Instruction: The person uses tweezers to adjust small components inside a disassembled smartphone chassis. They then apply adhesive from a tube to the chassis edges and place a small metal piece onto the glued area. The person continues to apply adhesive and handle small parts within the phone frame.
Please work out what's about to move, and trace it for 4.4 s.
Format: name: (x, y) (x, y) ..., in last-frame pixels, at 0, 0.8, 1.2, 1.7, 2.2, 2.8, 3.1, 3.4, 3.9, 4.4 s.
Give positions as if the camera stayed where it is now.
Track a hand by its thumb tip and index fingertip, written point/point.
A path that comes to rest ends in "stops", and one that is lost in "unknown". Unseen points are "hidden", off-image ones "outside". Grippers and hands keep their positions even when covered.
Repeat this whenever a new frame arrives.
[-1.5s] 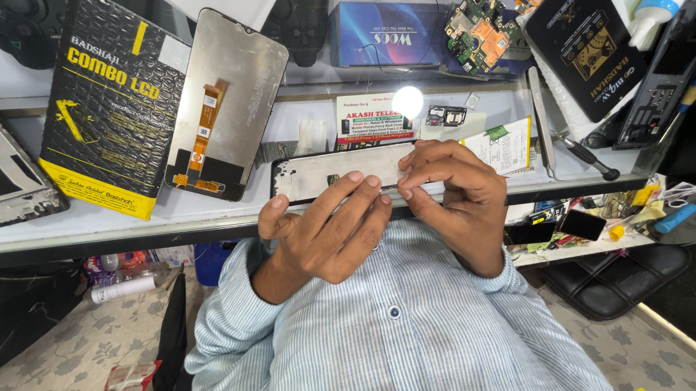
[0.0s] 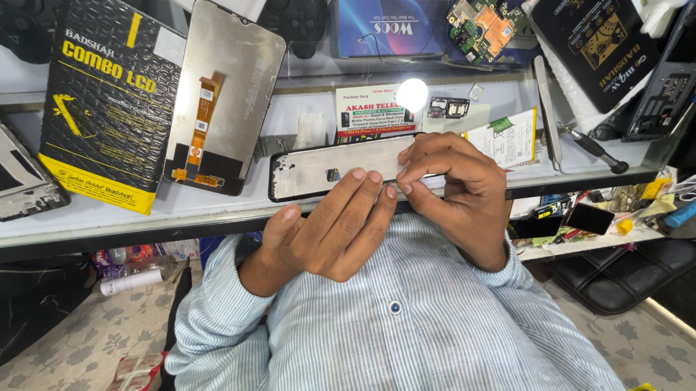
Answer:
black-edged phone chassis with silver plate: (348, 167) (350, 168) (349, 162) (350, 165) (352, 163) (353, 160) (354, 159) stops
left hand: (386, 203)/(389, 192) (392, 196)/(393, 192) (393, 197)/(389, 190) (393, 192)/(389, 190) (392, 190)/(392, 184) (393, 183)/(393, 179) (394, 183)/(397, 177) (396, 182)/(398, 177) (398, 178)/(398, 176) (400, 176)/(400, 173)
right hand: (402, 188)/(404, 175) (402, 187)/(405, 175) (405, 185)/(406, 175) (405, 182)/(410, 169) (404, 179)/(411, 177) (407, 170)/(411, 170) (409, 166)/(413, 170) (412, 162)/(415, 172) (415, 167)/(421, 172) (408, 168)/(411, 168)

